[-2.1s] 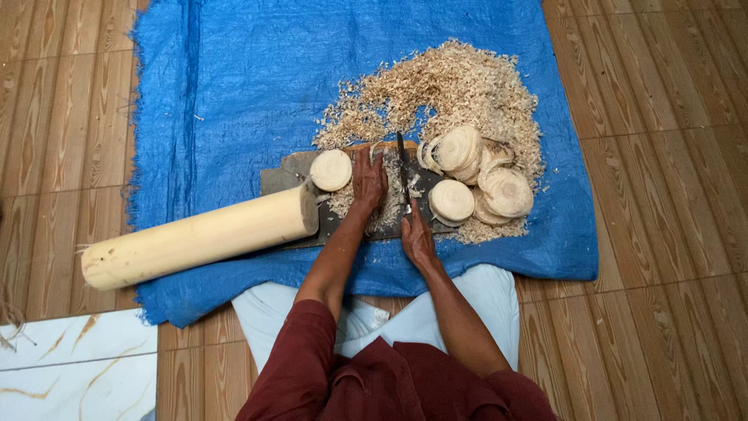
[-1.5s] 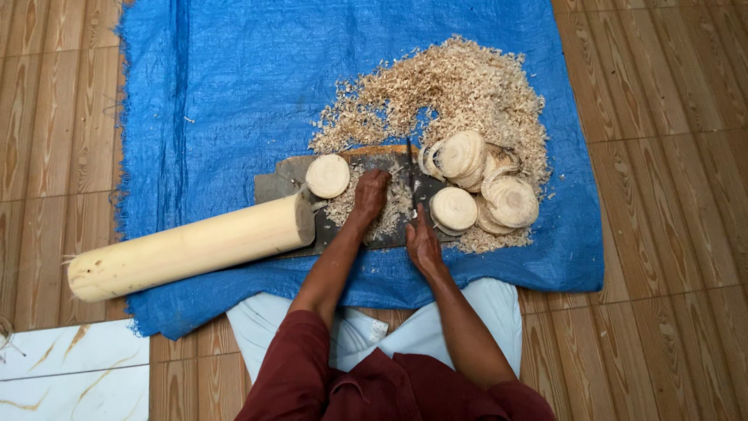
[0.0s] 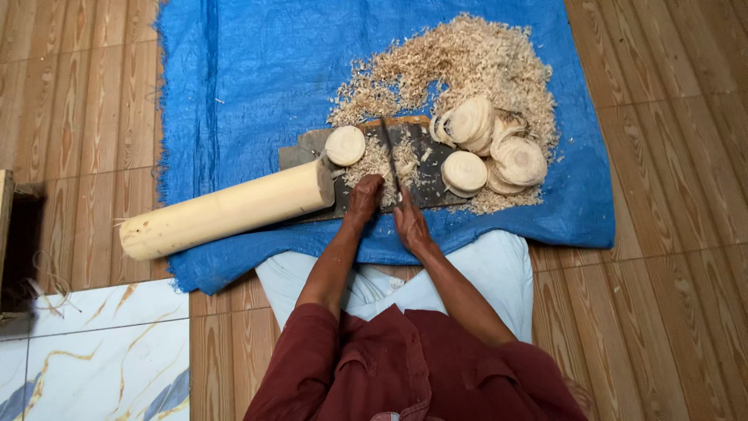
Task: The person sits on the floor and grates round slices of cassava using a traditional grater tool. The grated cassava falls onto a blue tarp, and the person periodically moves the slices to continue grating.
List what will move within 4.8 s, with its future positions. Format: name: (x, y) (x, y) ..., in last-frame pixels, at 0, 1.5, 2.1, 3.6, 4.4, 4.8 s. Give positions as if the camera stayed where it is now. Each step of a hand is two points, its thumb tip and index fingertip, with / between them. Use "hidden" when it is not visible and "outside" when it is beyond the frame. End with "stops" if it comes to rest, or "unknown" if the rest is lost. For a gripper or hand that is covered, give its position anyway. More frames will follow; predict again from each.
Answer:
long dark knife with wooden handle: (393, 166) (392, 166) (387, 178) (389, 174) (381, 183) (381, 183)
left hand: (380, 187)/(381, 182) (383, 182)/(382, 180) (378, 181)/(381, 173) (351, 171)/(331, 157) (346, 155)/(337, 155) (351, 157)/(331, 154)
right hand: (397, 209)/(405, 186) (395, 211)/(406, 187) (395, 216)/(402, 194) (396, 206)/(405, 187) (361, 145)/(367, 129) (353, 132)/(359, 126)

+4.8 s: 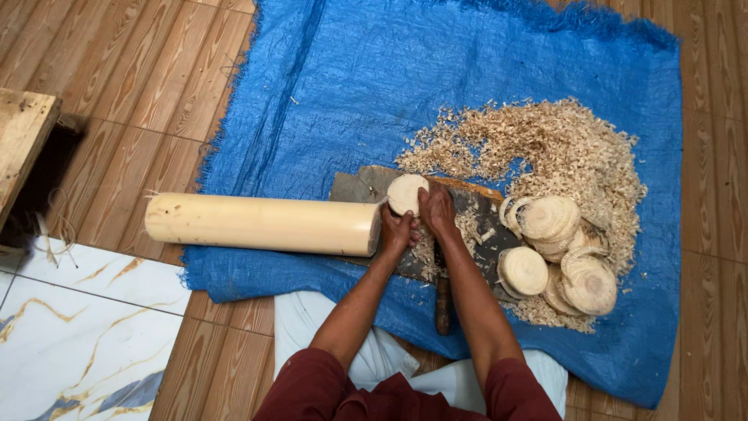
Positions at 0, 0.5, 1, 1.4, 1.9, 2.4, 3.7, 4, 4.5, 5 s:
long dark knife with wooden handle: (442, 267) (442, 267) (442, 267) (448, 274) (477, 272) (486, 266) (474, 288) (474, 279) (470, 268) (476, 289)
round pale stem slice: (408, 194) (413, 198) (421, 244) (420, 258) (433, 258) (435, 254) (442, 254) stops
left hand: (411, 213)/(390, 200) (404, 207)/(408, 212) (415, 244)/(412, 236) (413, 257)/(402, 242) (422, 256)/(415, 235) (425, 253)/(417, 232) (444, 246)/(454, 236) (446, 245)/(454, 237) (438, 256)/(450, 240) (441, 253)/(451, 239)
right hand: (422, 189)/(429, 182) (425, 195)/(432, 185) (438, 255)/(442, 241) (432, 285)/(452, 264) (463, 293)/(479, 276) (464, 289)/(486, 271) (458, 323)/(475, 306) (458, 312)/(470, 306) (452, 290)/(465, 284) (458, 316)/(471, 308)

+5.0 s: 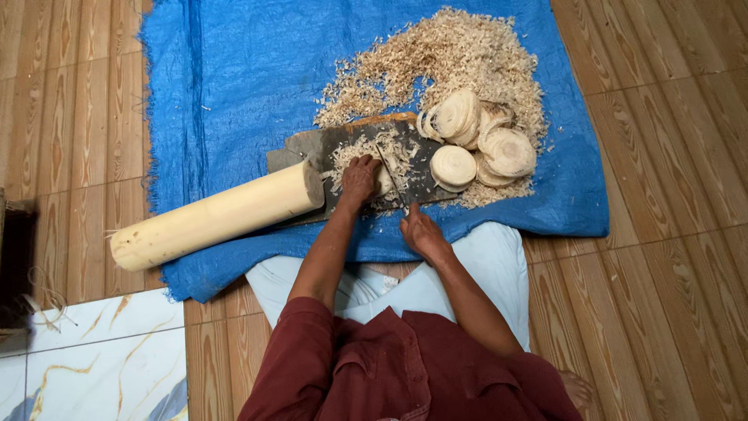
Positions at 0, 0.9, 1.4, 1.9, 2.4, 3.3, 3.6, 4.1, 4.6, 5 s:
long dark knife with wooden handle: (395, 185) (396, 189) (389, 170) (391, 186) (387, 170) (381, 168) (385, 171) (381, 177) (382, 177) (382, 184)
right hand: (402, 221)/(413, 212) (404, 226)/(414, 215) (393, 204)/(403, 196) (398, 220)/(410, 204) (392, 204)/(402, 197) (387, 203)/(398, 194) (391, 207)/(403, 197) (390, 214)/(401, 208) (390, 211)/(402, 204) (390, 220)/(401, 211)

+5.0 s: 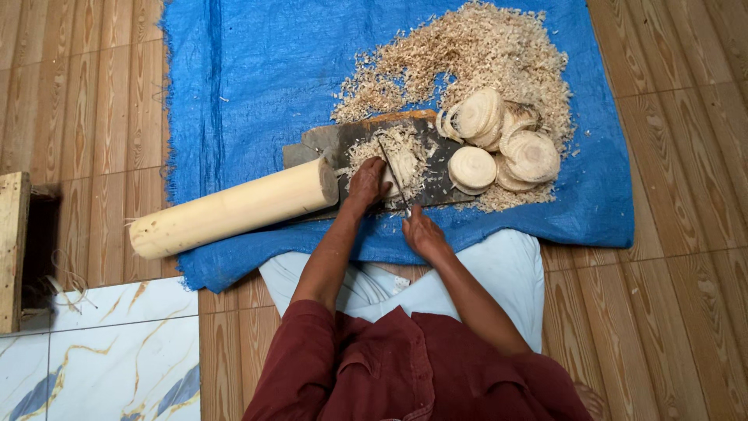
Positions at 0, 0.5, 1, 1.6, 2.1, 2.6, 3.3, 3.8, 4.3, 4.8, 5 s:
long dark knife with wooden handle: (397, 184) (393, 175) (394, 184) (387, 176) (387, 177) (387, 182) (382, 169) (390, 193) (378, 166) (387, 192) (385, 186)
left hand: (388, 185)/(383, 163) (382, 187)/(379, 165) (382, 185)/(379, 167) (381, 183)/(375, 170) (381, 185)/(376, 168) (381, 185)/(374, 168) (374, 183)/(371, 167) stops
right hand: (403, 221)/(415, 211) (400, 207)/(411, 201) (401, 223)/(413, 213) (399, 211)/(410, 202) (396, 208)/(406, 200) (401, 217)/(410, 207) (389, 199)/(398, 192) (404, 228)/(414, 218) (387, 201)/(397, 190) (401, 228)/(410, 216) (397, 223)/(406, 212)

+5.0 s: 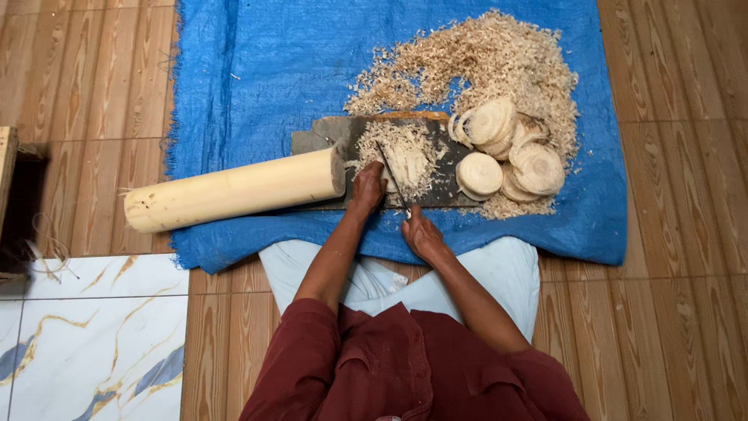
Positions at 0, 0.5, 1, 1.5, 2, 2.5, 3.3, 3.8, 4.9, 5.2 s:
long dark knife with wooden handle: (396, 185) (391, 172) (389, 180) (391, 174) (383, 172) (389, 175) (385, 175) (440, 171) (430, 171) (411, 167)
round pale stem slice: (385, 178) (381, 177) (380, 179) (379, 175) (373, 174) (373, 177) (374, 172) (404, 158) (389, 151) (390, 163)
left hand: (385, 180)/(382, 167) (383, 180)/(377, 171) (383, 180)/(379, 170) (380, 175)/(373, 168) (380, 174)/(373, 165) (376, 173)/(371, 172) (376, 171)/(367, 163) (429, 171)/(385, 144) (406, 168)/(376, 139) (399, 186)/(390, 148)
right hand: (404, 222)/(414, 212) (400, 208)/(411, 201) (395, 214)/(405, 207) (400, 211)/(411, 202) (392, 208)/(402, 199) (397, 213)/(409, 205) (393, 204)/(402, 195) (436, 194)/(450, 188) (426, 203)/(439, 196) (414, 203)/(427, 189)

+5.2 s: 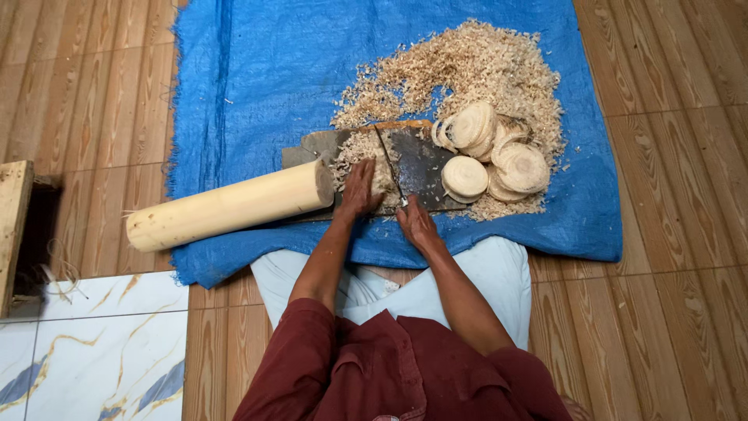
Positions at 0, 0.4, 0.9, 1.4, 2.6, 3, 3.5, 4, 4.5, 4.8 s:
long dark knife with wooden handle: (393, 174) (391, 158) (389, 174) (389, 167) (384, 169) (383, 175) (383, 166) (385, 180) (380, 179) (380, 158)
left hand: (384, 194)/(372, 157) (382, 195)/(358, 163) stops
right hand: (398, 209)/(411, 195) (396, 204)/(409, 191) (393, 206)/(403, 203) (397, 212)/(410, 204) (392, 212)/(404, 201) (391, 214)/(402, 208) (392, 211)/(403, 204) (392, 215)/(404, 208) (389, 214)/(402, 206) (388, 207)/(400, 194)

